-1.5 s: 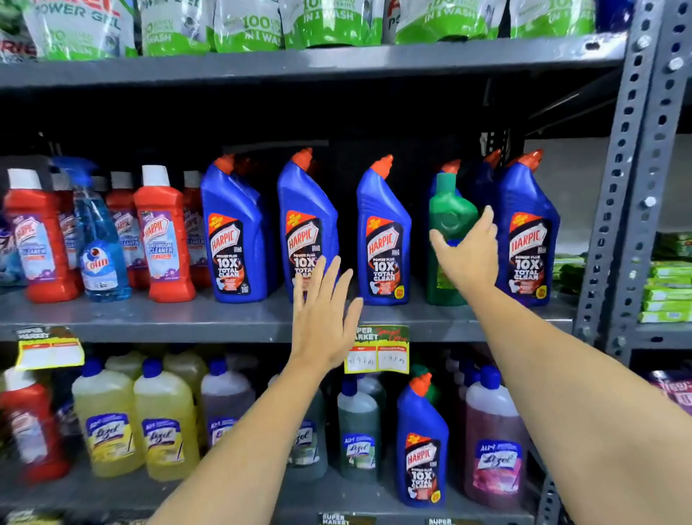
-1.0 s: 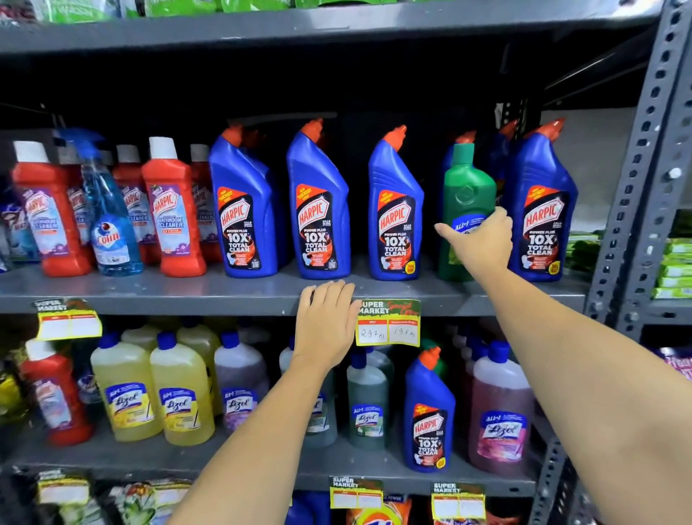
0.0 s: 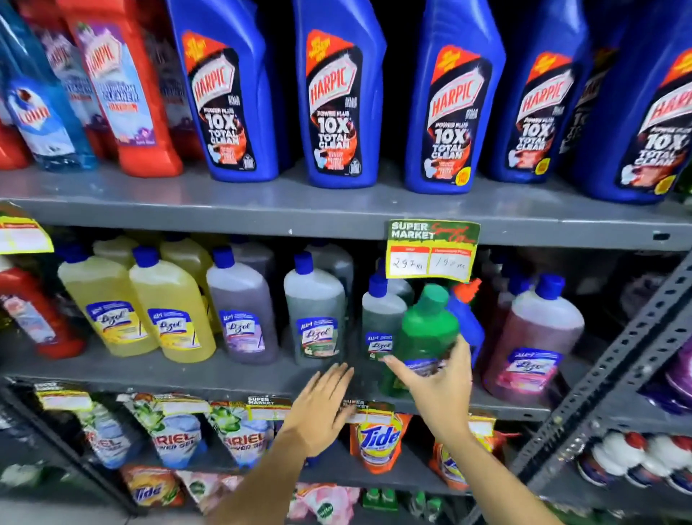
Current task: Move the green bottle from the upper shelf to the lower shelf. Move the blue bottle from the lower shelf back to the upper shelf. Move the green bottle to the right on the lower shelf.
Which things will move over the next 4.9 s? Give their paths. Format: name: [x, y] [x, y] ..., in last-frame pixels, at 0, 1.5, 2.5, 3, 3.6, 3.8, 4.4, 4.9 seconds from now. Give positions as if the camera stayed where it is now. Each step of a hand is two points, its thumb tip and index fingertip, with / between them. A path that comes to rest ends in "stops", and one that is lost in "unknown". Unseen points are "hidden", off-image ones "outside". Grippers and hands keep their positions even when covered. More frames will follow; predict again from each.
green Lizol bottle: [424, 341] [387, 347] stops
blue Harpic toilet cleaner bottle: [465, 328] [469, 355] [570, 87] [562, 90] [554, 90] [556, 90] [552, 114] [552, 114]
left hand: [350, 409]/[348, 374] [352, 381]/[363, 361] [392, 208]/[386, 204] [393, 207]/[387, 204] [392, 207]/[388, 204] [392, 208]/[387, 205] [379, 235]/[373, 191] [353, 377]/[350, 348]
right hand: [385, 358]/[432, 326] [425, 378]/[482, 357] [513, 133]/[605, 113] [492, 171]/[617, 105] [494, 172]/[593, 113] [494, 172]/[592, 113] [539, 212]/[606, 183] [363, 342]/[418, 315]

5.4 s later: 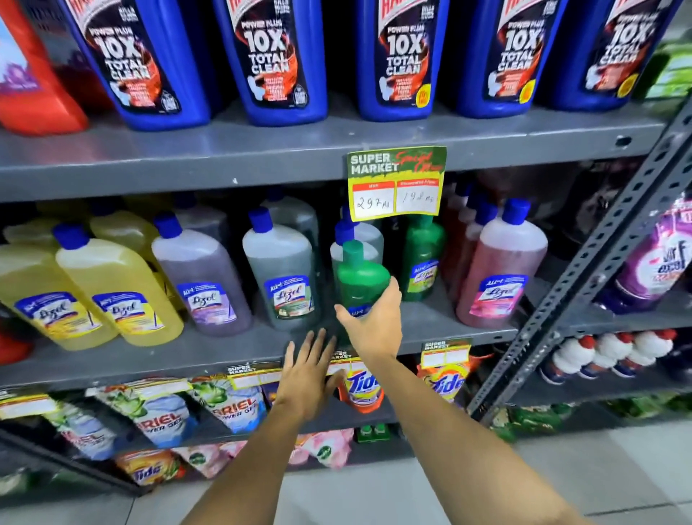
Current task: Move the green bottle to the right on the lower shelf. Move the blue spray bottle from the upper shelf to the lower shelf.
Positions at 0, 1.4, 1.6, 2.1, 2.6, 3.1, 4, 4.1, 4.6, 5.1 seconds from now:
green Lizol bottle: [361, 293] [430, 278] [430, 278] [432, 280] hidden hidden hidden hidden hidden hidden
left hand: [341, 366]/[330, 333] [342, 365]/[332, 333] [343, 365]/[332, 333] [337, 359]/[322, 327] [106, 164]/[23, 78] outside outside outside outside outside
right hand: [336, 305]/[381, 279] [400, 300]/[448, 267] [401, 302]/[447, 267] [420, 315]/[438, 301] [163, 54]/outside outside outside outside outside outside

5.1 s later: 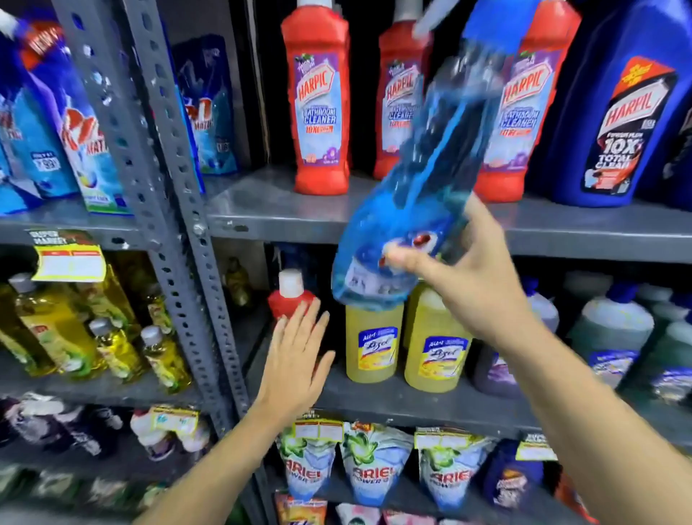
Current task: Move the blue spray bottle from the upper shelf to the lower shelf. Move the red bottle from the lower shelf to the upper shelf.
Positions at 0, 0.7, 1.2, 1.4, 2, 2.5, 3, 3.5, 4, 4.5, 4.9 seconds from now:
blue Colin spray bottle: [424, 168] [370, 345] [366, 345] [359, 345] stops
red Harpic bathroom cleaner bottle: [292, 314] [292, 314] [292, 314] [292, 314] [298, 329] [290, 234] [405, 96] stops
left hand: [332, 349]/[326, 313] [322, 425]/[322, 392] [320, 425]/[321, 392] [320, 426]/[320, 392] [316, 427]/[318, 392] [308, 363]/[309, 329] [323, 240]/[320, 214] [323, 234]/[322, 214] stops
right hand: [389, 253]/[415, 206] [363, 382]/[376, 351] [360, 379]/[395, 342] [351, 350]/[376, 324] [292, 353]/[307, 335] [288, 287]/[295, 255] [396, 132]/[406, 115] [383, 181]/[401, 150] [385, 174]/[399, 146] [393, 179]/[404, 148] [388, 176]/[406, 146]

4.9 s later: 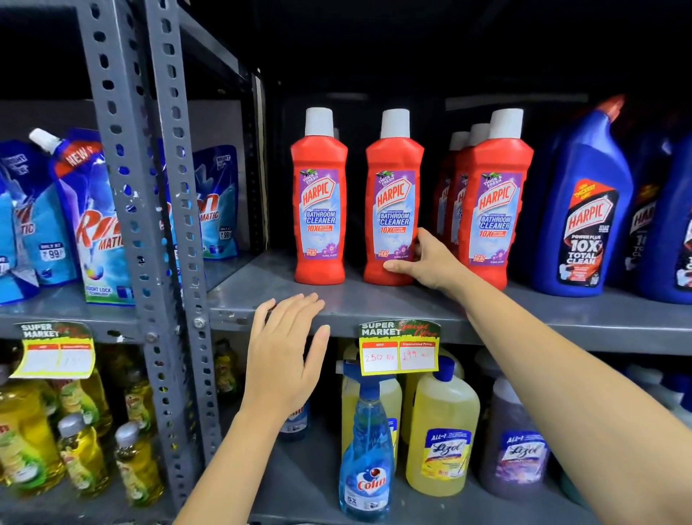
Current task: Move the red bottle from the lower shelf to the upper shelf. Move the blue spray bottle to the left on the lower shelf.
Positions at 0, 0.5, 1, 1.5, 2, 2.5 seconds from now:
blue Colin spray bottle: [367, 446] [367, 446] [367, 446] [357, 438] [298, 416] [279, 411]
left hand: [322, 324]/[322, 305] [323, 328]/[322, 301] [305, 451]/[306, 416] outside/[295, 497] stops
right hand: [383, 267]/[397, 239] [387, 247]/[416, 216] [369, 432]/[380, 403] [348, 484]/[373, 448] [292, 456]/[318, 428] [278, 453]/[300, 423]

